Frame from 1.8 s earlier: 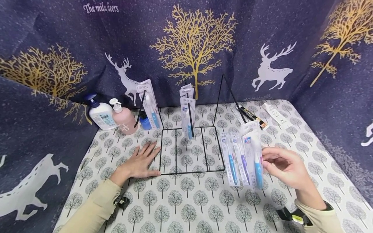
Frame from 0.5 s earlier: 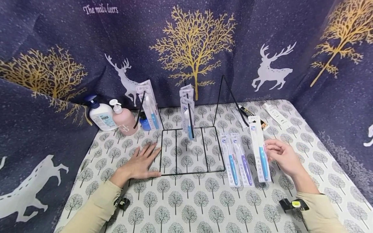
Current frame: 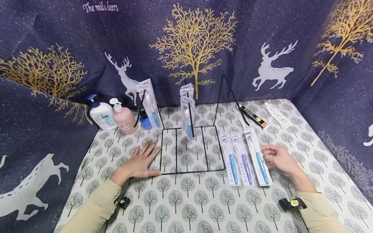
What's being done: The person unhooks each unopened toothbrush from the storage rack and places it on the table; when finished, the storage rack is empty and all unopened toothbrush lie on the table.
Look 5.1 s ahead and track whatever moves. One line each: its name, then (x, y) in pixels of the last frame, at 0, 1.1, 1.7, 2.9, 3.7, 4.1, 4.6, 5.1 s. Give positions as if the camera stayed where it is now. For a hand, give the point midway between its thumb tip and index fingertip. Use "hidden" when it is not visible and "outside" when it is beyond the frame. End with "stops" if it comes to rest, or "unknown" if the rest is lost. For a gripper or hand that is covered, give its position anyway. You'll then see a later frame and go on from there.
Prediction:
packaged blue toothbrush: (189, 120) (189, 120) (189, 120) (189, 120) (188, 120) (189, 123) (191, 129) (193, 138)
right hand: (262, 154) (260, 157) (255, 151) (209, 127) (192, 127) (194, 129) (198, 132) (200, 141)

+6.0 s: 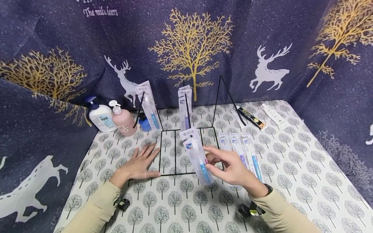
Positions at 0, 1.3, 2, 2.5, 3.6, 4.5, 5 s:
packaged blue toothbrush: (198, 157) (272, 135) (270, 154) (268, 158) (266, 158) stops
right hand: (204, 158) (281, 135) (273, 147) (270, 150) (271, 151) (226, 129) (204, 120)

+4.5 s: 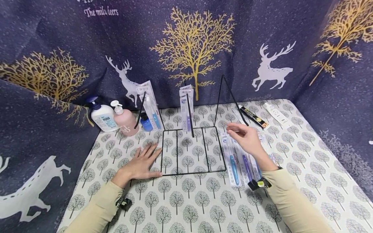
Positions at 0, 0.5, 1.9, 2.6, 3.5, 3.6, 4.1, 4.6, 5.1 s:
packaged purple toothbrush: (186, 111) (186, 111) (186, 117) (189, 128) (193, 142) (194, 143) (196, 150) (199, 158) (204, 165)
right hand: (228, 129) (206, 120) (188, 122) (195, 126) (199, 141) (200, 142) (202, 149) (206, 156) (213, 165)

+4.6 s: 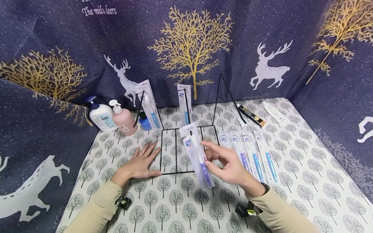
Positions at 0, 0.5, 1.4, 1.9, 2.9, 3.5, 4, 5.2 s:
packaged purple toothbrush: (198, 156) (203, 164) (269, 146) (283, 141) (280, 150) (281, 156) stops
right hand: (204, 154) (211, 163) (278, 145) (292, 137) (283, 140) (283, 147) stops

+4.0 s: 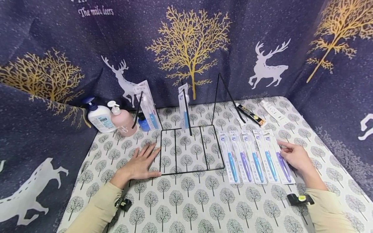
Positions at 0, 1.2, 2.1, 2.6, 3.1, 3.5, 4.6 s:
packaged blue toothbrush: (184, 107) (184, 107) (184, 107) (184, 107) (184, 107) (183, 109) (185, 115)
right hand: (281, 147) (281, 145) (227, 126) (205, 114) (192, 108) (188, 110) (191, 114)

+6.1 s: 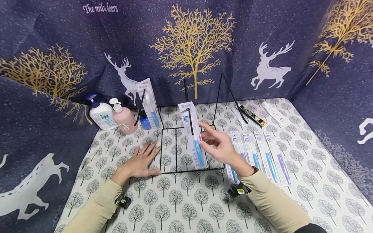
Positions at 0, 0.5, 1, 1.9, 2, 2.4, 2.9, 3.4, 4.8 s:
packaged blue toothbrush: (194, 135) (196, 143) (200, 153) (219, 162) (226, 161) (265, 147) (283, 137) (288, 141) (290, 156)
right hand: (200, 134) (202, 142) (205, 151) (227, 163) (235, 161) (274, 146) (293, 134) (294, 134) (293, 147)

